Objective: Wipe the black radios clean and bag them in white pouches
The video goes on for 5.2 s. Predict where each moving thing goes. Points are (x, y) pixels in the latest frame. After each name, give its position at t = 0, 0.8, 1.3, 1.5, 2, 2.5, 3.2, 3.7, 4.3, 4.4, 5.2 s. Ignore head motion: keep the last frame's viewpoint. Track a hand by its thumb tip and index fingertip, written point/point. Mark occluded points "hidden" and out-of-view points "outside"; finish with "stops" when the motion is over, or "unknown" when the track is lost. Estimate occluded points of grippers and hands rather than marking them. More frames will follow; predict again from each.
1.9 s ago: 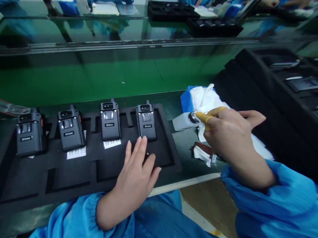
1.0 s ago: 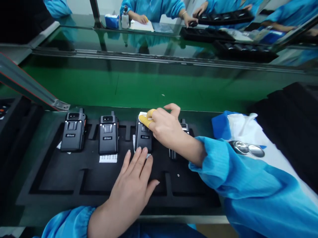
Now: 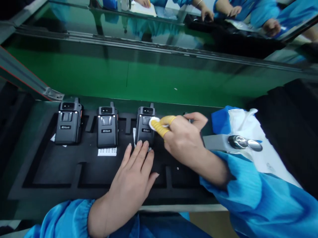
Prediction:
small white wipe: (153, 123) (133, 108) (115, 107) (111, 106) (125, 102) (124, 114) (122, 120) (69, 104) (84, 100) (74, 102) (61, 127)
left hand: (153, 169)/(153, 151) (119, 167)/(120, 152) (114, 164)/(114, 149) (114, 164)/(114, 150) (114, 163)/(114, 150) (114, 164)/(114, 150) (112, 166)/(113, 152) (77, 157)/(72, 143) stops
right hand: (164, 127)/(159, 131) (142, 113)/(136, 116) (120, 109)/(122, 115) (117, 106)/(119, 112) (129, 103)/(130, 111) (131, 117)/(130, 123) (130, 124)/(131, 131) (73, 102)/(79, 109) (84, 101)/(93, 107) (74, 102)/(84, 108) (65, 129)/(76, 134)

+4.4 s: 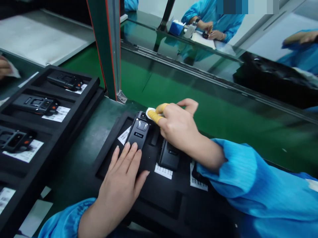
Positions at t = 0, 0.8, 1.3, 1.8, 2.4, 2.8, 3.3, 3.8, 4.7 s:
black radio: (140, 131) (140, 131) (140, 131) (140, 131) (142, 127) (145, 125) stops
black radio: (170, 153) (170, 153) (170, 153) (170, 153) (170, 153) (170, 153) (170, 153) (170, 153) (180, 137)
black radio: (199, 172) (199, 172) (199, 172) (199, 172) (199, 172) (199, 172) (199, 172) (199, 172) (217, 157)
black radio: (252, 176) (252, 176) (252, 176) (252, 176) (252, 176) (263, 194) (266, 186) (263, 184) (263, 184)
small white wipe: (150, 112) (134, 131) (217, 150) outside (263, 228) stops
left hand: (144, 168)/(141, 152) (144, 169)/(141, 151) (144, 169)/(141, 152) (150, 159)/(133, 132) (151, 144)/(134, 125) (141, 127)/(148, 133) (128, 126)/(143, 133) unknown
right hand: (157, 115)/(153, 119) (141, 137)/(142, 142) (231, 172)/(223, 165) outside (241, 213)/(270, 199) (259, 206)/(279, 195) (277, 212)/(263, 198) (240, 198)/(257, 170) (227, 173)/(218, 166)

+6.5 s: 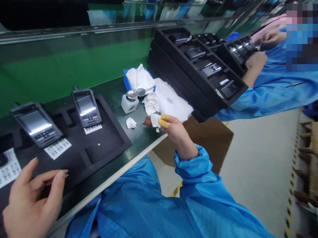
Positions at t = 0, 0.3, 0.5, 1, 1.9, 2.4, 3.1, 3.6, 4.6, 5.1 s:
small white wipe: (131, 123) (131, 123) (129, 121) (78, 94) (82, 104) (97, 110) (79, 112) (46, 130) (65, 129) outside
right hand: (156, 120)/(154, 121) (140, 123)/(138, 119) (135, 124)/(130, 126) (78, 93)/(82, 98) (88, 107)/(89, 113) (103, 111)/(100, 117) (89, 112)/(79, 119) (48, 128)/(46, 133) (71, 127)/(66, 134) outside

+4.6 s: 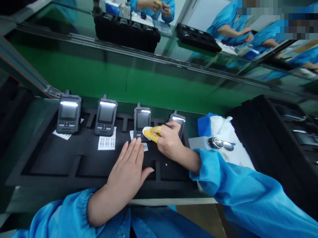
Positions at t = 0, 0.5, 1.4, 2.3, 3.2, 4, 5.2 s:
small white wipe: (146, 132) (118, 108) (99, 113) (111, 120) (70, 106) (71, 120) (53, 138)
left hand: (151, 164)/(142, 145) (116, 154)/(109, 138) (115, 154)/(108, 139) (116, 154)/(109, 138) (80, 148)/(78, 136) (82, 148)/(78, 135) (45, 152)/(35, 135)
right hand: (155, 135)/(145, 135) (128, 108)/(118, 110) (104, 117)/(106, 119) (117, 122)/(111, 123) (74, 110)/(77, 113) (71, 121)/(80, 124) (57, 143)/(67, 144)

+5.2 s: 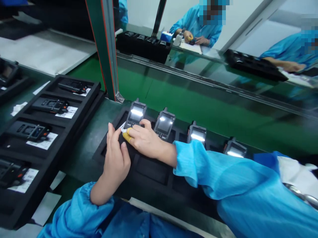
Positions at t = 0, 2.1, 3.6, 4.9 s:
black radio: (235, 150) (235, 150) outside outside
white pouch: (301, 185) hidden outside hidden
right hand: (128, 137)/(129, 139) outside unknown

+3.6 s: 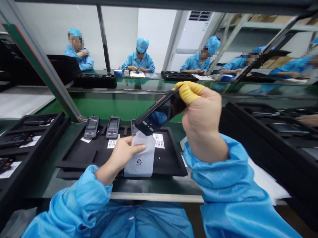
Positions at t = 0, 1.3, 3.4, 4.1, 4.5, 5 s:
black radio: (135, 128) (135, 128) (135, 128) (135, 128) (138, 129) (148, 106)
black radio: (160, 112) (174, 133) hidden hidden hidden hidden
white pouch: (140, 157) (170, 144) (161, 144) stops
white pouch: hidden (262, 162) (193, 139) (110, 148) (115, 155) (119, 151)
left hand: (149, 146)/(144, 143) (177, 117)/(176, 115) (181, 147)/(171, 131) (125, 136)/(123, 138) (127, 141)/(123, 144) (131, 140)/(128, 142)
right hand: (180, 84)/(178, 84) (187, 125)/(186, 103) (191, 137)/(188, 133) (139, 136)/(138, 133) (130, 114)/(132, 116) (160, 82)/(158, 84)

